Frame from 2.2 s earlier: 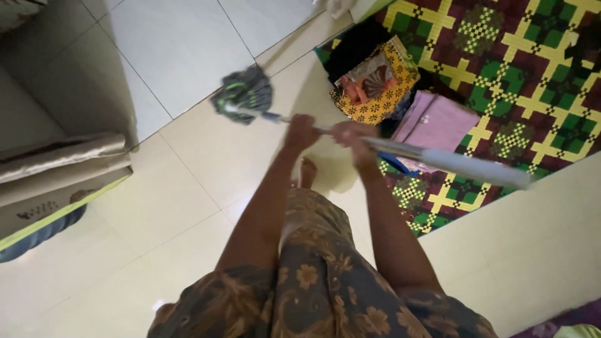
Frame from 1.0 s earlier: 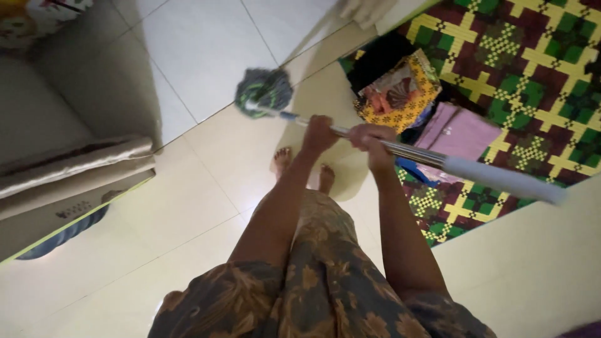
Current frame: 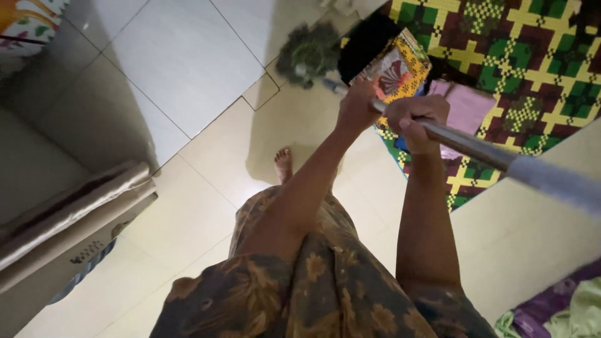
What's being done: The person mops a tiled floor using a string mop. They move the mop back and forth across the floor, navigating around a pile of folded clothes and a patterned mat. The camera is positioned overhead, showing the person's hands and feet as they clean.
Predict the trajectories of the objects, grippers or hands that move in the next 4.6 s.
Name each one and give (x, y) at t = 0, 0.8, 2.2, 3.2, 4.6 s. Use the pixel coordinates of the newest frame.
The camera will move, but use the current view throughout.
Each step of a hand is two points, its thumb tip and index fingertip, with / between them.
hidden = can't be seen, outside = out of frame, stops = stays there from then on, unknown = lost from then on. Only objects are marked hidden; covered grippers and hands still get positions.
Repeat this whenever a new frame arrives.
string mop with metal handle: (379, 105) (356, 101) (385, 156) (304, 176) (266, 164)
left hand: (381, 104)/(374, 101) (363, 97)/(355, 97) (385, 150)/(378, 147) (307, 168)/(299, 164) (283, 147)/(281, 147)
right hand: (396, 117)/(402, 133) (364, 126)/(367, 138) (393, 189)/(397, 197) (312, 200)/(316, 203) (245, 205)/(255, 208)

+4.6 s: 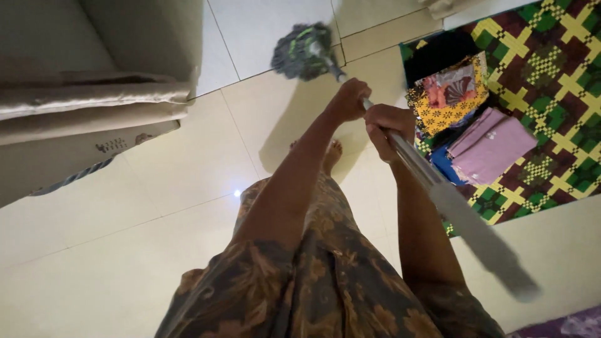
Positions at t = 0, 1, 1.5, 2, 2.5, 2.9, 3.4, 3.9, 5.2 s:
string mop with metal handle: (367, 104) (257, 134) (361, 120) (344, 130) (349, 145) (449, 162) (370, 178) (459, 183) (417, 203)
left hand: (368, 102)/(364, 102) (259, 131)/(259, 127) (356, 120)/(348, 116) (330, 132)/(325, 129) (340, 141)/(335, 135) (434, 156)/(428, 153) (355, 170)/(356, 162) (441, 173)/(435, 168) (403, 188)/(399, 189)
right hand: (369, 122)/(371, 132) (257, 155)/(269, 160) (380, 126)/(377, 137) (362, 130)/(362, 138) (380, 165)/(378, 172) (474, 187)/(471, 197) (409, 206)/(403, 208) (495, 218)/(490, 228) (430, 234)/(428, 245)

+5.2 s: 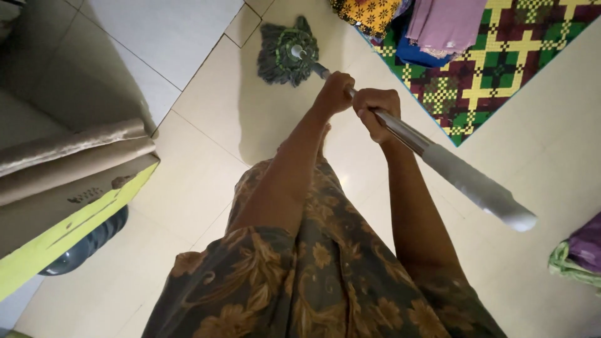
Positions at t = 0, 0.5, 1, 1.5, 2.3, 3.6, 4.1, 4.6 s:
string mop with metal handle: (353, 93) (300, 142) (398, 137) (409, 143) (411, 147) (284, 154) (264, 150) (364, 161)
left hand: (350, 92)/(346, 95) (302, 138)/(295, 136) (393, 135)/(381, 133) (401, 141)/(394, 137) (400, 143)/(393, 139) (278, 148)/(279, 147) (263, 147)/(260, 146) (364, 156)/(350, 148)
right hand: (356, 108)/(363, 121) (309, 150)/(316, 158) (418, 154)/(419, 163) (434, 161)/(437, 173) (438, 167)/(439, 177) (291, 180)/(295, 185) (270, 181)/(284, 184) (386, 186)/(381, 184)

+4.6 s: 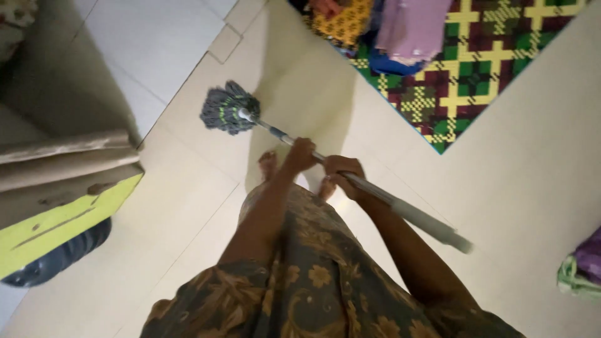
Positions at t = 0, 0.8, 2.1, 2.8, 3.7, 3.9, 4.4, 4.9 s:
string mop with metal handle: (319, 157) (398, 179) (305, 153) (332, 156) (440, 195) (445, 197) (404, 175) (335, 138)
left hand: (326, 156)/(314, 150) (386, 177)/(384, 176) (308, 156)/(303, 151) (331, 156)/(324, 152) (424, 191)/(416, 186) (429, 193)/(421, 189) (391, 174)/(385, 172) (328, 142)/(326, 138)
right hand: (328, 173)/(326, 173) (412, 198)/(410, 207) (302, 166)/(299, 170) (337, 172)/(336, 178) (465, 212)/(461, 221) (469, 214)/(466, 225) (427, 189)/(423, 199) (346, 148)/(352, 169)

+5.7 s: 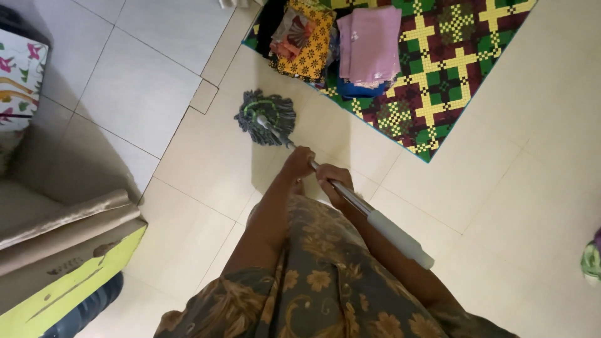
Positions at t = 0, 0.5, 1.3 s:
string mop with metal handle: (316, 165) (417, 198) (436, 212)
left hand: (314, 164)/(308, 165) (404, 198)/(400, 195) (413, 209)/(410, 208)
right hand: (317, 177)/(321, 186) (436, 209)/(434, 218) (479, 231)/(474, 237)

